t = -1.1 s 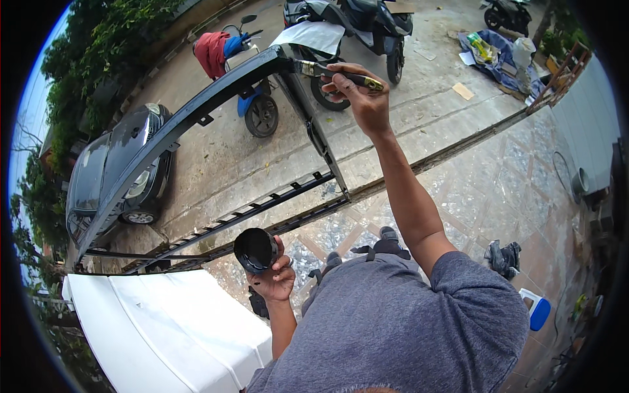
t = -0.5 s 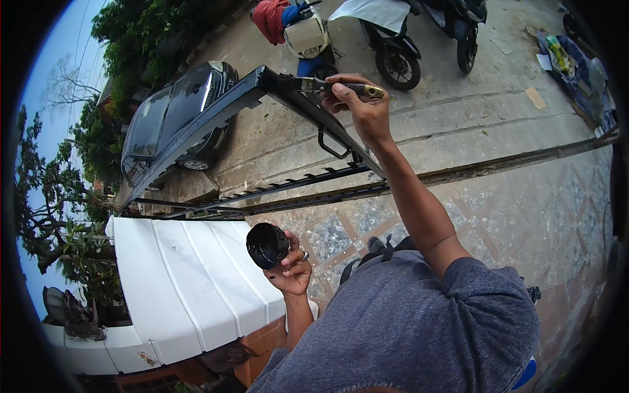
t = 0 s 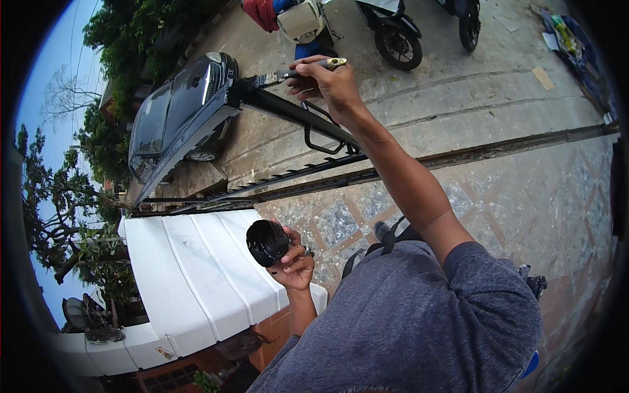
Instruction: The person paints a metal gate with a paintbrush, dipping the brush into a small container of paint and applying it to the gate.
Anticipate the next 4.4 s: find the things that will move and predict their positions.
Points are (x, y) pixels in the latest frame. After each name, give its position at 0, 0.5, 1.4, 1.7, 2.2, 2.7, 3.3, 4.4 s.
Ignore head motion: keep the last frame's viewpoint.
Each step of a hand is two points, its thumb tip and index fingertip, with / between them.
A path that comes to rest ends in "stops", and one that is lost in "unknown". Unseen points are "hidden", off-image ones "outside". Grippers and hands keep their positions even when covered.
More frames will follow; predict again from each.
paintbrush with black and yellow handle: (295, 73) (326, 93) (298, 100) (301, 114) (294, 123) (337, 122) (372, 116) (496, 147)
small black paint container: (267, 243) (273, 242) (261, 238) (258, 237) (254, 233) (261, 229) (284, 220) (347, 201)
left hand: (265, 253)/(271, 220) (270, 251)/(276, 218) (255, 246)/(264, 218) (251, 243)/(262, 216) (248, 238)/(258, 214) (249, 235)/(263, 211) (270, 223)/(284, 210) (324, 200)/(347, 197)
right hand: (302, 62)/(295, 62) (325, 88)/(322, 90) (305, 102)/(297, 94) (304, 113)/(299, 102) (289, 126)/(287, 115) (341, 123)/(340, 112) (381, 119)/(382, 108) (513, 160)/(508, 146)

